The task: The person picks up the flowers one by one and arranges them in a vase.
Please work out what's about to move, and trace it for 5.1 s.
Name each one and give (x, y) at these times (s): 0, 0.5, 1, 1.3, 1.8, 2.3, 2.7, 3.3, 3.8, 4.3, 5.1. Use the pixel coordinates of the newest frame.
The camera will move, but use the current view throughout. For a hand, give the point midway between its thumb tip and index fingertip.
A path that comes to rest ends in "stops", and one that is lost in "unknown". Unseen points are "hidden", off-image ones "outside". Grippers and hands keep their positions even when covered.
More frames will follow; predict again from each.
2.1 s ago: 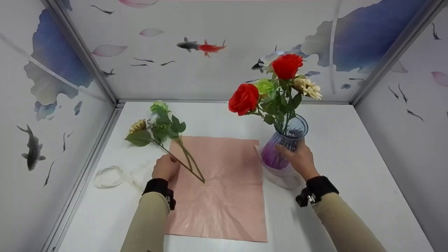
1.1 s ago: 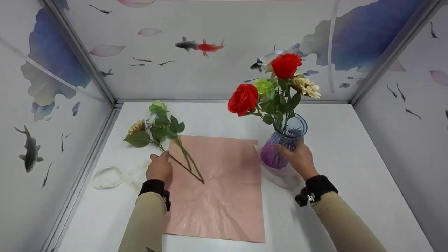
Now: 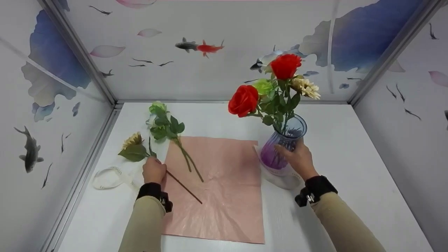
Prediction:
cream sunflower with stem: (153, 158) (154, 159) (155, 155) (160, 149) (167, 144) (172, 140) (175, 138) (186, 134) (203, 129) (208, 126) (239, 131)
left hand: (166, 166) (168, 164) (170, 158) (174, 153) (181, 146) (190, 141) (194, 137) (207, 134) (231, 130) (238, 126) (265, 134)

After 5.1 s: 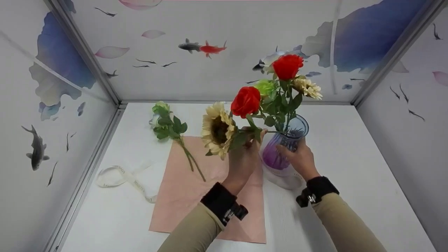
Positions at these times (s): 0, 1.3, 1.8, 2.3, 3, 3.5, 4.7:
cream sunflower with stem: (241, 131) (261, 126) (266, 120) (262, 112) (263, 107) (268, 114) (268, 113)
left hand: (267, 134) (275, 123) (275, 124) (275, 127) (276, 124) (272, 126) (226, 141)

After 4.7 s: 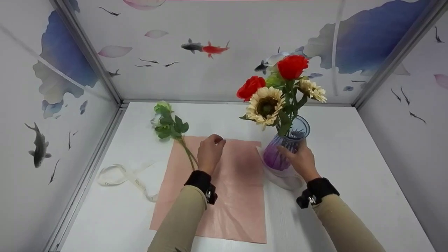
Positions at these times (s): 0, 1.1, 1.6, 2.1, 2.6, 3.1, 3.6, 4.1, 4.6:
pale blue rose with stem: (176, 137) (176, 137) (176, 137) (177, 137) (179, 131) (183, 132) (201, 151) (203, 155) (217, 153)
left hand: (228, 141) (199, 153) (201, 165) (198, 165) (201, 157) (212, 159) (231, 178) (231, 183) (218, 170)

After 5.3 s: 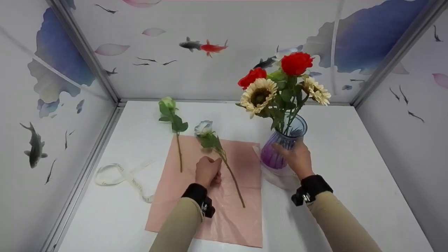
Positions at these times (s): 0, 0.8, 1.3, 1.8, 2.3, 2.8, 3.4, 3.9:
pale blue rose with stem: (219, 152) (219, 152) (215, 151) (206, 139) (203, 130) (201, 127) (210, 121) (214, 117)
left hand: (222, 162) (227, 163) (223, 158) (222, 146) (223, 137) (223, 132) (235, 124) (240, 121)

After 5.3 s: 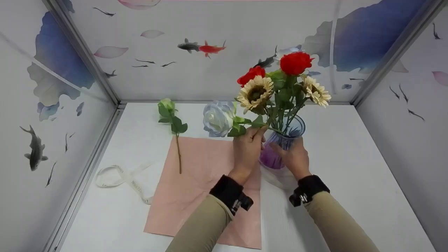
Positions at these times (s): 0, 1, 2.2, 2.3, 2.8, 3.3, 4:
pale blue rose with stem: (241, 122) (253, 120) (249, 107) (249, 108) stops
left hand: (269, 134) (278, 130) (271, 130) (271, 131) (268, 137) (253, 139) (215, 139)

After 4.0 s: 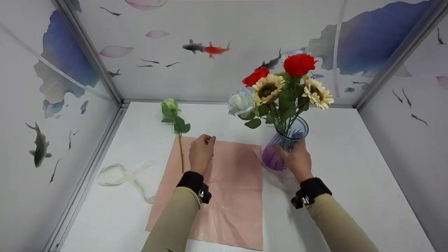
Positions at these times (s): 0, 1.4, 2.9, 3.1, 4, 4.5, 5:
light green rose with stem: (178, 128) (178, 128) (201, 121) (208, 125) (183, 118) (200, 104) (218, 82)
left hand: (218, 139) (188, 160) (187, 166) (185, 173) (200, 171) (220, 164) (251, 152)

